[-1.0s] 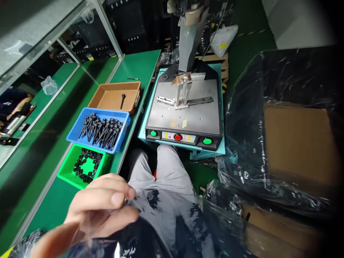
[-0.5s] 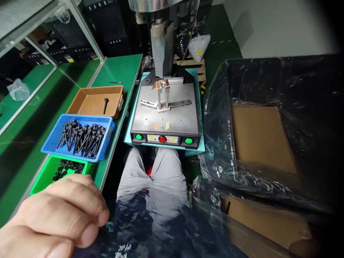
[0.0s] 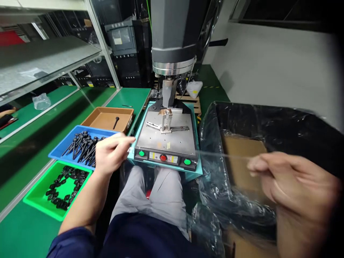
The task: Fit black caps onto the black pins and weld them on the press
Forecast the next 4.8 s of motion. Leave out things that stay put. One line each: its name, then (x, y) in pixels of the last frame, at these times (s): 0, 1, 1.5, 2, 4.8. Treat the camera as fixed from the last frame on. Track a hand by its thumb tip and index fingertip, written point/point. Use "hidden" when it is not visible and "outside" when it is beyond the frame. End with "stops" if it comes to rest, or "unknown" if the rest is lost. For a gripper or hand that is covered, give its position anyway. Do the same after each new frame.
clear plastic film sheet: (185, 183) (170, 158) (179, 200) (172, 195) (159, 169)
left hand: (132, 143)/(137, 143) (75, 124)/(103, 124) outside/(34, 203) (51, 173)/(82, 168) (141, 130)/(140, 126)
right hand: (267, 150)/(269, 155) (307, 144)/(283, 140) unknown

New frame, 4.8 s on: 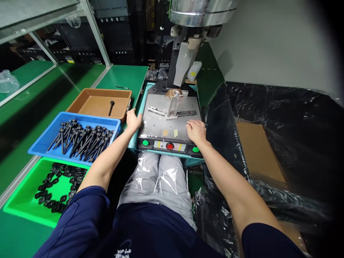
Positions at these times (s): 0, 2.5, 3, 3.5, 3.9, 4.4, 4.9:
black cap: hidden hidden hidden (157, 142) (172, 151) (169, 152) (173, 138)
black pin: hidden hidden hidden (269, 128) (187, 156) (183, 159) (176, 146)

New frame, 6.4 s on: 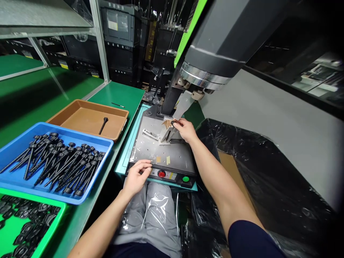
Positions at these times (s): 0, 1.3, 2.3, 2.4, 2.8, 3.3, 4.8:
clear plastic film sheet: (153, 188) (156, 178) (159, 174) (160, 174) (160, 178) (162, 169) (164, 160)
left hand: (150, 168)/(152, 168) (142, 143)/(140, 140) (148, 140)/(146, 132) (149, 143)/(147, 134) (146, 138)/(142, 136) (149, 135)/(145, 133) (141, 136)/(137, 134)
right hand: (174, 123)/(173, 122) (179, 150)/(180, 148) (190, 146)/(191, 140) (192, 146)/(193, 141) (196, 143)/(198, 140) (182, 148)/(185, 142) (193, 139)/(194, 141)

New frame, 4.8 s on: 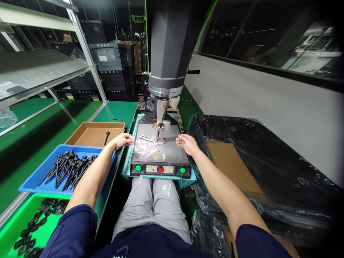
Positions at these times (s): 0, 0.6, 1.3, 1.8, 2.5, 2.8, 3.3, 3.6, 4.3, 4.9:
clear plastic film sheet: (157, 156) (158, 130) (160, 133) (160, 137) (158, 142) stops
left hand: (135, 140)/(132, 140) (137, 113)/(134, 116) (143, 107)/(140, 109) (139, 109)/(138, 113) (132, 126)/(133, 129) unknown
right hand: (177, 135)/(179, 137) (177, 113)/(177, 117) (175, 110)/(176, 113) (174, 113)/(175, 116) (184, 132)/(184, 133) (187, 158)/(192, 154) (184, 170)/(190, 164) (184, 171)/(191, 165) (184, 172)/(191, 165) (177, 156)/(180, 155)

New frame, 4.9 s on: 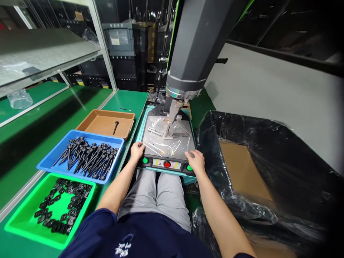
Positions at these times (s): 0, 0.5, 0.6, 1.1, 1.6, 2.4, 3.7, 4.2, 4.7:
clear plastic film sheet: (167, 138) (168, 139) (167, 141) (169, 144) (172, 145) (171, 147) (162, 174) (163, 176) (164, 177)
left hand: (144, 145)/(143, 144) (140, 148)/(140, 150) (141, 150)/(140, 151) (152, 156)/(159, 166) (158, 159)/(160, 160) (157, 161)/(155, 162) (140, 204)/(136, 203) (140, 187)/(139, 177) (154, 157)/(154, 153)
right hand: (186, 153)/(189, 152) (187, 153)/(188, 156) (187, 155)/(190, 157) (188, 160)/(191, 160) (190, 165)/(193, 165) (192, 177)/(195, 178) (181, 206)/(184, 206) (178, 162)/(176, 158) (184, 151)/(182, 152)

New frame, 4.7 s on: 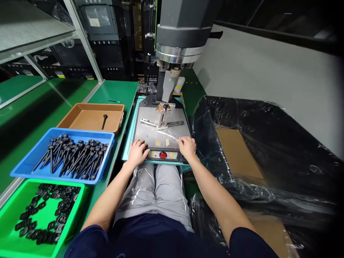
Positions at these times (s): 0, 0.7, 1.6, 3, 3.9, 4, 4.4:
left hand: (149, 150)/(148, 145) (148, 146)/(149, 143) (146, 146)/(148, 143) (148, 146)/(149, 142) (182, 152)/(182, 141) stops
right hand: (179, 140)/(178, 141) (175, 140)/(177, 141) (181, 142)/(182, 144) (185, 130)/(184, 129) (183, 142)/(185, 145) (184, 142)/(184, 144) (187, 141)/(187, 142)

